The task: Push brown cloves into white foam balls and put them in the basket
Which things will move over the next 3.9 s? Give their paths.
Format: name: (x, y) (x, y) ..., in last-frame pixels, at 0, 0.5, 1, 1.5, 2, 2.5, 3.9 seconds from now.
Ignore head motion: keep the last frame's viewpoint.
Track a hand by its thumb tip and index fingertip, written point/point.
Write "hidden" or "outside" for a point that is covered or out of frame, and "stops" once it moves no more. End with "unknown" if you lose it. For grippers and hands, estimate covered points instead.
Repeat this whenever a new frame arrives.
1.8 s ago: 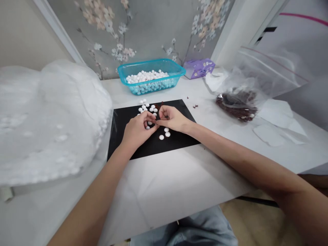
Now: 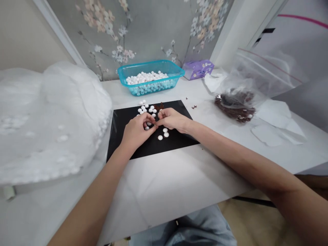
brown clove: hidden hidden hidden (165, 106) (165, 104) (154, 119) (154, 120)
left hand: (156, 127)/(154, 122) (154, 125)/(156, 124) (153, 125)/(157, 123) (151, 124)/(156, 118) (150, 123)/(150, 119) (153, 124)/(153, 123) (153, 123)/(152, 122)
right hand: (156, 126)/(162, 118) (168, 109)/(166, 105) (164, 110)/(164, 110) (166, 106)/(166, 108) (166, 103)/(167, 106) (154, 118)/(156, 121) (148, 120)/(157, 120)

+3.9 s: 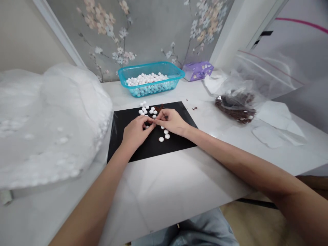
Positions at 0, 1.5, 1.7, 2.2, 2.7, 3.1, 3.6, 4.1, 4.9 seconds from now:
white foam ball: (154, 124) (159, 132) stops
brown clove: hidden hidden (166, 107) (161, 113) (157, 122) stops
left hand: (154, 125)/(153, 124) (157, 124)/(159, 115) (151, 121)/(154, 117) (154, 124)/(155, 121) stops
right hand: (149, 121)/(158, 122) (167, 110)/(164, 109) (168, 110)/(165, 107) (161, 114)/(162, 110) (158, 123)/(159, 118) (158, 123)/(159, 119) (158, 122)/(159, 118) stops

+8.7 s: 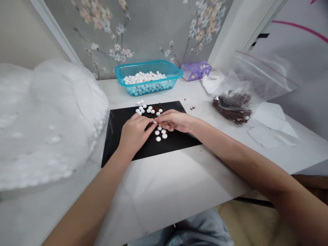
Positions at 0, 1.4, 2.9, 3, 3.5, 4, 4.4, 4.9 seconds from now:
white foam ball: (155, 122) (155, 122) (153, 121) (153, 121) (163, 133) stops
brown clove: hidden hidden hidden (158, 110) (158, 110) (152, 119) stops
left hand: (155, 124)/(155, 123) (155, 124)/(154, 123) (152, 125)/(153, 121) (152, 125)/(154, 121) (153, 127)/(156, 123) (151, 126)/(147, 113) stops
right hand: (154, 121)/(158, 124) (153, 118)/(157, 123) (159, 111)/(159, 113) (159, 110)/(160, 112) (160, 110)/(161, 112) (155, 119)/(154, 122) (154, 119)/(153, 123) (153, 120)/(152, 125)

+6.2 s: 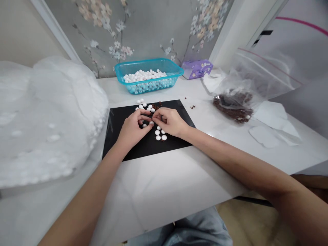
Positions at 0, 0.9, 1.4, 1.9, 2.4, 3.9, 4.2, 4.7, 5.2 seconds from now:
right hand: (155, 120)/(154, 122) (154, 121)/(153, 125) (155, 122)/(153, 126) (160, 125)/(153, 128) (158, 124)/(153, 126) (158, 125)/(151, 127) (158, 125)/(149, 126) (159, 125)/(154, 126) (160, 123)/(156, 125)

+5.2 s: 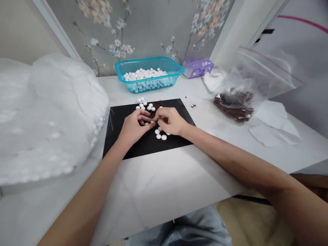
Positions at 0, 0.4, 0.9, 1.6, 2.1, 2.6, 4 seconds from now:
right hand: (160, 121)/(156, 124) (160, 120)/(158, 125) (160, 121)/(158, 125) (159, 121)/(162, 125) (161, 118)/(154, 121) (160, 120)/(157, 125) (153, 124)/(150, 123)

